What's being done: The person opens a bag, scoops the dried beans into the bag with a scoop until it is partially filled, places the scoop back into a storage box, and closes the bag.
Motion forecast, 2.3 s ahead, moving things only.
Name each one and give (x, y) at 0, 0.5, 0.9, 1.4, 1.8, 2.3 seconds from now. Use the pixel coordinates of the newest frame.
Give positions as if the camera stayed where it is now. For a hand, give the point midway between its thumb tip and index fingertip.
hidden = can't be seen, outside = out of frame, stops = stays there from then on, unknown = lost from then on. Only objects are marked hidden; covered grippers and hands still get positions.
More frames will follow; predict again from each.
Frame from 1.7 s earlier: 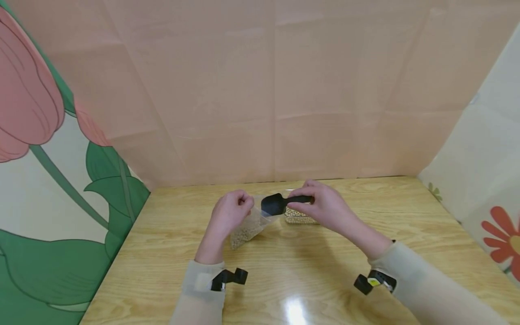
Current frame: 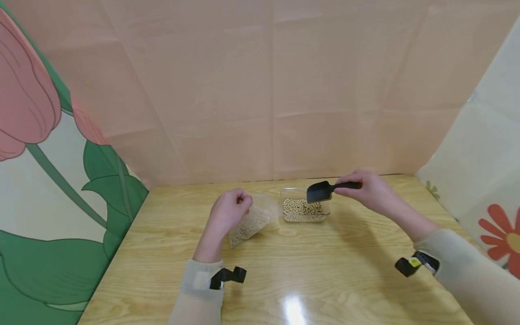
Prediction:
black plastic scoop: (327, 190) (329, 194) (328, 195) (324, 202) (321, 204) (315, 205)
right hand: (346, 188) (344, 192) (342, 193) (338, 198) (335, 201) (330, 205)

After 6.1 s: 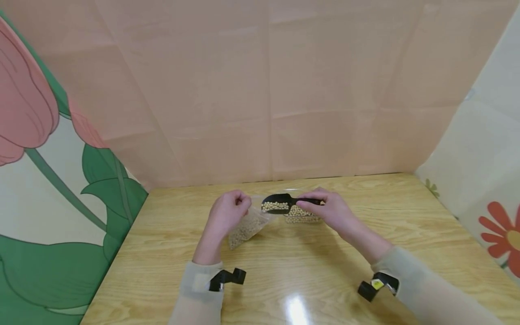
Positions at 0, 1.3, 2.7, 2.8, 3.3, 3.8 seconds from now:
black plastic scoop: (286, 202) (285, 200) (326, 190) (327, 191) (325, 196) (320, 200)
right hand: (306, 202) (303, 199) (342, 189) (343, 190) (341, 194) (334, 197)

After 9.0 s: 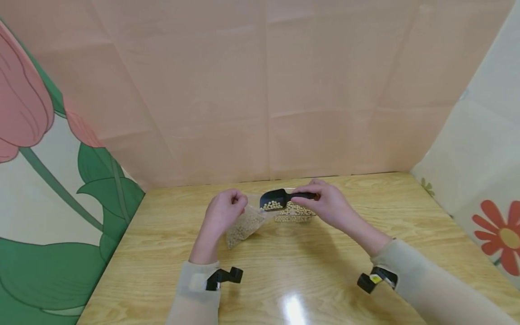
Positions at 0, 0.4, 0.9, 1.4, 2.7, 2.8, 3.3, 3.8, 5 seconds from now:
black plastic scoop: (283, 199) (280, 199) (285, 198) (306, 195) (317, 206) (318, 206) (321, 204) (319, 205) (335, 208)
left hand: (254, 202) (254, 202) (253, 202) (250, 200) (245, 199) (245, 199) (241, 198) (243, 199) (245, 196)
right hand: (302, 197) (300, 198) (307, 196) (323, 195) (328, 206) (329, 206) (332, 203) (335, 195) (268, 201)

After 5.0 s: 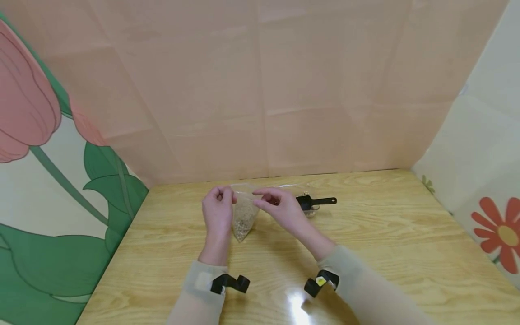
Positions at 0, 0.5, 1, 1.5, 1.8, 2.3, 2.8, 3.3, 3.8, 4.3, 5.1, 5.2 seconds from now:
clear zip bag of beans: (244, 214) (243, 213) (244, 211) (250, 213) (252, 215) (254, 216) (251, 218) stops
left hand: (241, 193) (242, 192) (238, 181) (255, 180) (256, 183) (244, 190) (238, 195) (239, 196) (242, 198) (249, 199) stops
right hand: (263, 198) (260, 202) (265, 203) (272, 204) (276, 204) (285, 198) (282, 194) (275, 199) (274, 201) (267, 201) stops

